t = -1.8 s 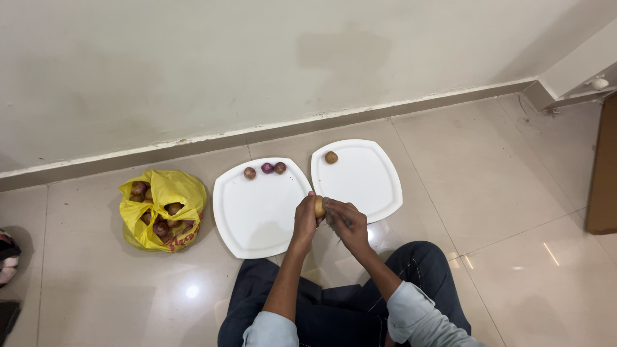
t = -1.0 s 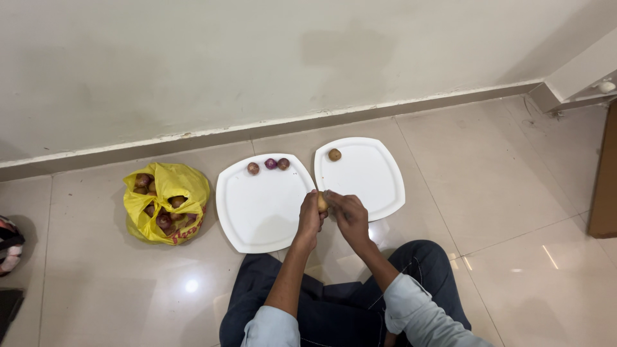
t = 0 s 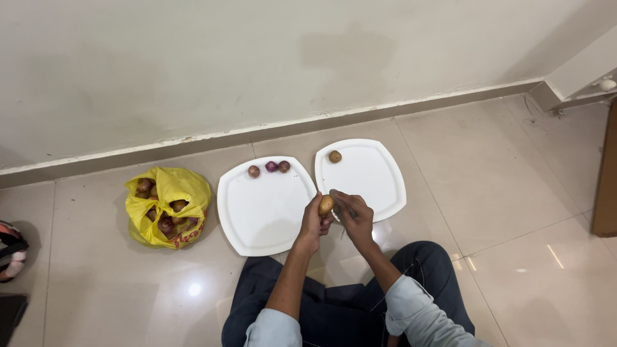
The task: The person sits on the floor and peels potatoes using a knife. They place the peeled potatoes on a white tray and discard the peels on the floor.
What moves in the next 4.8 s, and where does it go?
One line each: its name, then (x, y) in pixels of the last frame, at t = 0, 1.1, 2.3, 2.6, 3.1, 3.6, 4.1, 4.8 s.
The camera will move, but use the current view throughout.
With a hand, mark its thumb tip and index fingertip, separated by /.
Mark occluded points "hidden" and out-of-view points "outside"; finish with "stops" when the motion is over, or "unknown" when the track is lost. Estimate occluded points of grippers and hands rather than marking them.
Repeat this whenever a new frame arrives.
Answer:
small grey scrubbing cloth: (337, 207) (328, 208) (324, 209) (323, 209) (330, 206) (330, 212) stops
right hand: (339, 207)/(334, 195) (331, 214)/(323, 203) (331, 218)/(322, 208) (329, 217)/(321, 209) (333, 209)/(326, 197) stops

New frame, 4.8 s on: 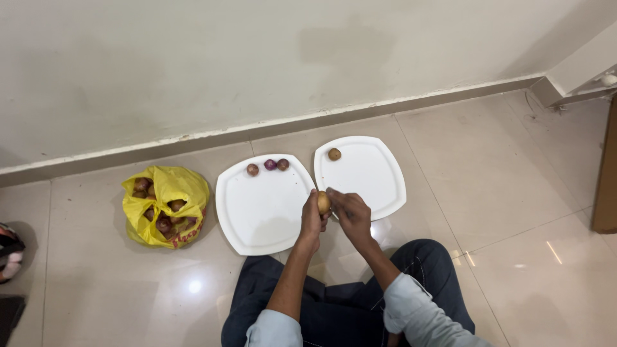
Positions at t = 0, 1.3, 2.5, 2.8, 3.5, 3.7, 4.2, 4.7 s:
right hand: (335, 206)/(330, 194) (336, 210)/(328, 197) (331, 216)/(321, 209) (330, 218)/(321, 212) (331, 215)/(323, 207) (334, 211)/(327, 197) (333, 219)/(323, 210) (336, 212)/(330, 198)

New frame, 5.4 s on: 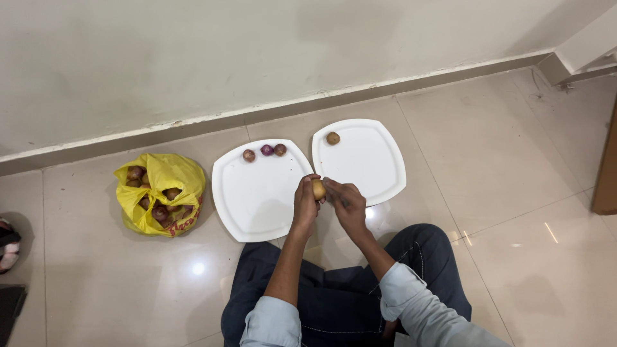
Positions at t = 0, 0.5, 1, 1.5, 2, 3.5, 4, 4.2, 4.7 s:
yellow-brown potato: (318, 189) (321, 189) (318, 188) (317, 187) (333, 188) (319, 201) stops
small grey scrubbing cloth: (329, 190) (328, 191) (328, 192) (338, 197) (347, 201) (329, 199) stops
left hand: (307, 179)/(322, 180) (312, 180)/(325, 192) (307, 177)/(321, 195) (305, 179)/(320, 188) (336, 194)/(330, 177) (309, 192)/(320, 199) (311, 192)/(320, 200) (310, 192)/(320, 200) (312, 193)/(319, 207)
right hand: (333, 196)/(326, 183) (329, 198)/(320, 191) (332, 194)/(325, 180) (328, 203)/(319, 194) (345, 189)/(341, 178) (333, 203)/(324, 193) (331, 210)/(322, 205) (333, 203)/(325, 192) (329, 209)/(321, 202)

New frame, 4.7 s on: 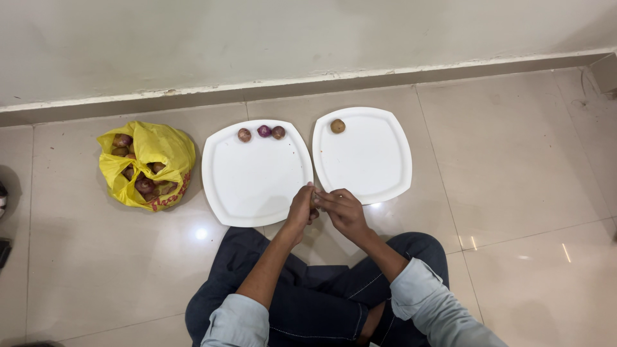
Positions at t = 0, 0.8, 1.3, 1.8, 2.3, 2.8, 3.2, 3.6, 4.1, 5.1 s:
left hand: (310, 184)/(317, 199) (313, 181)/(323, 199) (305, 182)/(320, 198) (308, 180)/(316, 194) (304, 180)/(317, 202) (307, 182)/(315, 199) (309, 183)/(316, 202) (307, 186)/(318, 197) (314, 187)/(318, 186) (306, 184)/(318, 191)
right hand: (327, 204)/(318, 196) (330, 199)/(325, 183) (325, 204)/(318, 197) (327, 204)/(318, 198) (332, 199)/(322, 188) (327, 205)/(315, 199) (326, 204)/(317, 195) (328, 199)/(321, 189) (330, 197)/(327, 187) (326, 206)/(315, 200)

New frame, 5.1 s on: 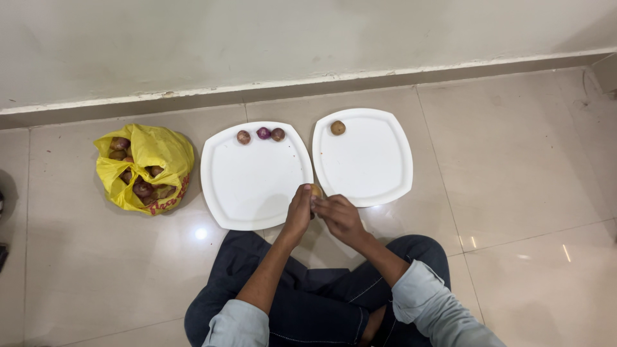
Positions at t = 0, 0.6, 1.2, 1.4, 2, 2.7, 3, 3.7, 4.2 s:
right hand: (325, 208)/(314, 203) (325, 207)/(316, 200) (331, 204)/(323, 196) (328, 205)/(320, 197) (325, 210)/(317, 205) (324, 208)/(317, 203) (323, 208)/(315, 199) (327, 205)/(316, 198) (329, 201)/(323, 191)

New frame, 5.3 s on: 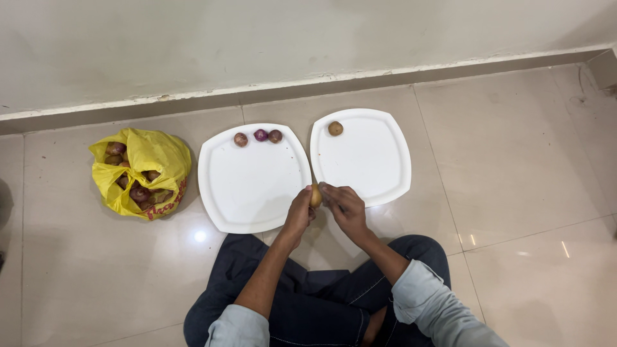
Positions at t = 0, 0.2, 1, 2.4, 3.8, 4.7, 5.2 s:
left hand: (307, 186)/(318, 201) (306, 190)/(319, 189) (319, 196)/(321, 185) (303, 189)/(315, 195) (306, 187)/(320, 199) (308, 187)/(320, 195) (306, 186)/(315, 212)
right hand: (329, 200)/(322, 189) (326, 207)/(318, 202) (334, 197)/(330, 185) (324, 209)/(315, 203) (325, 207)/(317, 200) (325, 205)/(318, 197) (329, 202)/(323, 192)

